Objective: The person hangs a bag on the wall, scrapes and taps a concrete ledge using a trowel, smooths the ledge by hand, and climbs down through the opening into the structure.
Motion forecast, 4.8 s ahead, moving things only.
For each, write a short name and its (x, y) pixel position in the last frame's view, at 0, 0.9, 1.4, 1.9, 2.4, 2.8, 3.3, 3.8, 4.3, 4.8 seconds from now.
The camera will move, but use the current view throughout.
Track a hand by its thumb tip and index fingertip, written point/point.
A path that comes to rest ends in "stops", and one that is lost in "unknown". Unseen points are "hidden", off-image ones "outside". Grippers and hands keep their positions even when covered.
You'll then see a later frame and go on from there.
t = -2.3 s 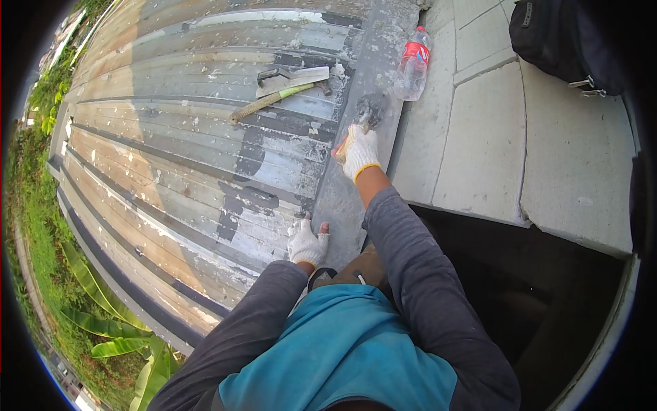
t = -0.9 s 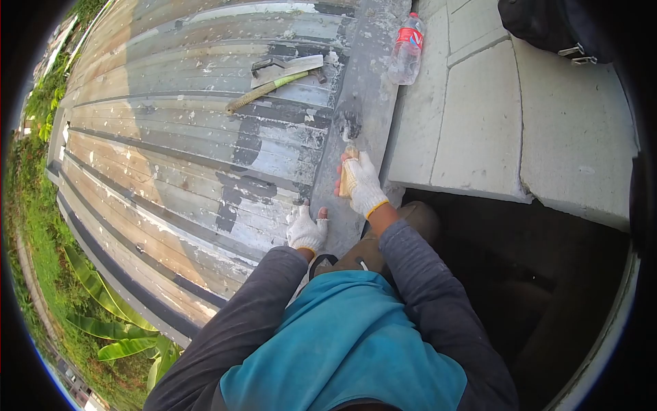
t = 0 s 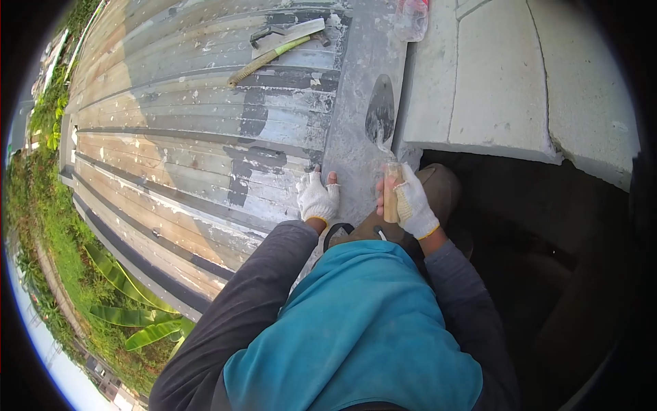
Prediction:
pointed trowel with wooden handle: (383, 142) (393, 199) (393, 196) (395, 196) (356, 174) (272, 194) (246, 189) (297, 196) (312, 195) (314, 196)
left hand: (333, 172)/(315, 165) (334, 168)/(317, 157) (338, 168)/(319, 157) (335, 168)/(317, 158) (338, 172)/(367, 175) (285, 182)/(299, 173) (273, 188)/(268, 183) (302, 218)/(295, 215) (315, 193)/(305, 187) (319, 190)/(308, 190)
right hand: (390, 172)/(383, 164) (408, 239)/(417, 220) (409, 237)/(418, 219) (410, 237)/(417, 222) (369, 217)/(374, 187) (441, 223)/(447, 222) (563, 209)/(551, 183) (583, 208)/(580, 156) (567, 204)/(573, 161) (370, 170)/(375, 152)

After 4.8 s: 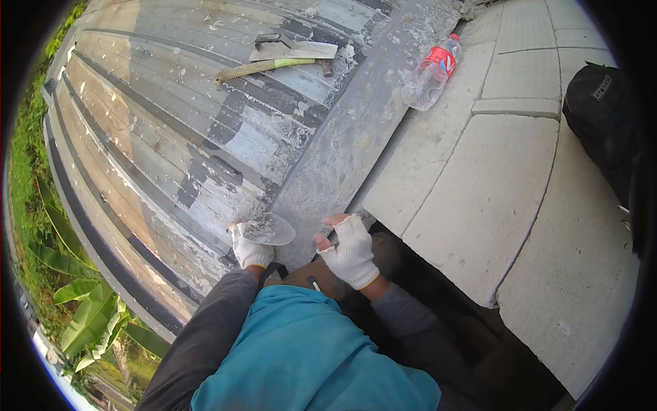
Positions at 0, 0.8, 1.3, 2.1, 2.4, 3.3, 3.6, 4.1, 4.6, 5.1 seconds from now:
pointed trowel with wooden handle: (259, 228) (259, 230) (262, 232) (263, 233) (264, 232) (253, 257) (240, 259) (367, 48) (398, 63) (395, 64)
left hand: (264, 225)/(254, 220) (265, 226)/(253, 222) (257, 227)/(252, 221) (261, 228)/(253, 221) (256, 225)/(250, 220) (250, 228)/(230, 220) (250, 240)/(220, 226) (261, 227)/(235, 215) unknown
right hand: (317, 237)/(328, 220) (298, 171)/(299, 154) (300, 171)/(300, 153) (298, 167)/(299, 150) (297, 168)/(299, 150) (258, 233)/(239, 219) (251, 228)/(236, 217) (337, 62)/(357, 69) (372, 71)/(398, 76) (320, 83)/(349, 70)

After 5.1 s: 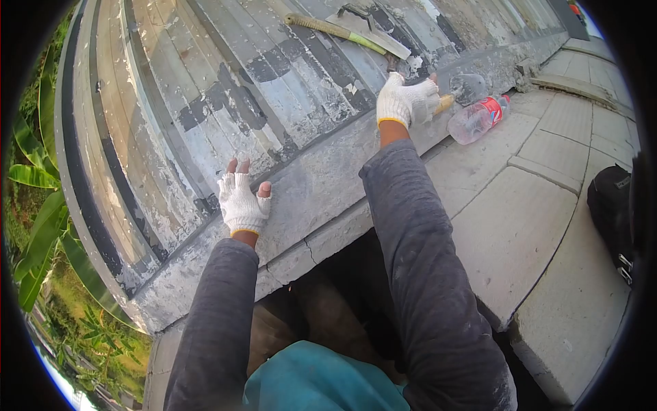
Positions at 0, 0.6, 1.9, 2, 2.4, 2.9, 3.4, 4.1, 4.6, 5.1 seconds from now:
left hand: (268, 178)/(245, 156) (269, 177)/(247, 156) (282, 384)/(278, 379) (291, 389)/(290, 386) (257, 280)/(248, 274) (253, 206)/(231, 197) (246, 223)/(225, 203) (225, 243)/(198, 232) stops
right hand: (397, 72)/(428, 76) (302, 156)/(309, 140) (296, 158)/(304, 145) unknown

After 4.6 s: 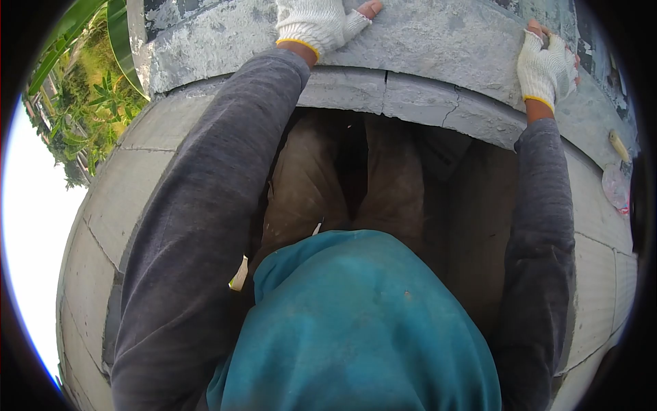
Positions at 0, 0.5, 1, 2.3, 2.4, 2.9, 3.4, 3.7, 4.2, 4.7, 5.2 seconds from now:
left hand: (371, 6)/outside (372, 4)/outside outside outside outside outside outside outside (355, 115)/(349, 112) (322, 71)/(320, 73) (327, 85)/(324, 87)
right hand: (531, 25)/(545, 25) (517, 77)/(535, 64) (507, 21)/(530, 12) (498, 93)/(530, 79) (500, 92)/(531, 78) (498, 95)/(531, 80) (487, 100)/(532, 83) (354, 2)/outside outside (344, 1)/outside outside

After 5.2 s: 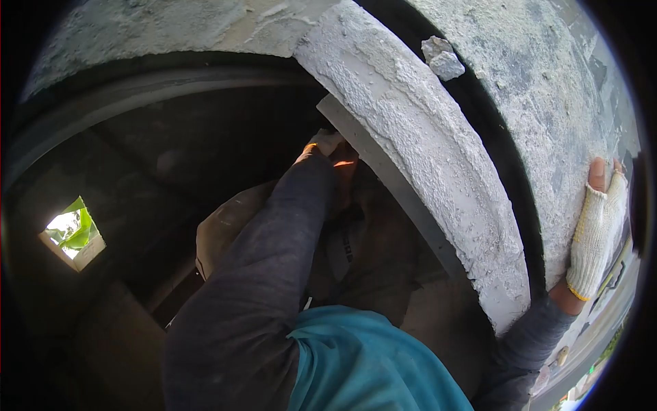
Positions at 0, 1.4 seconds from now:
left hand: (340, 132)/(331, 130) (370, 160)/(367, 147)
right hand: (599, 154)/(616, 160) (607, 166)/(624, 165)

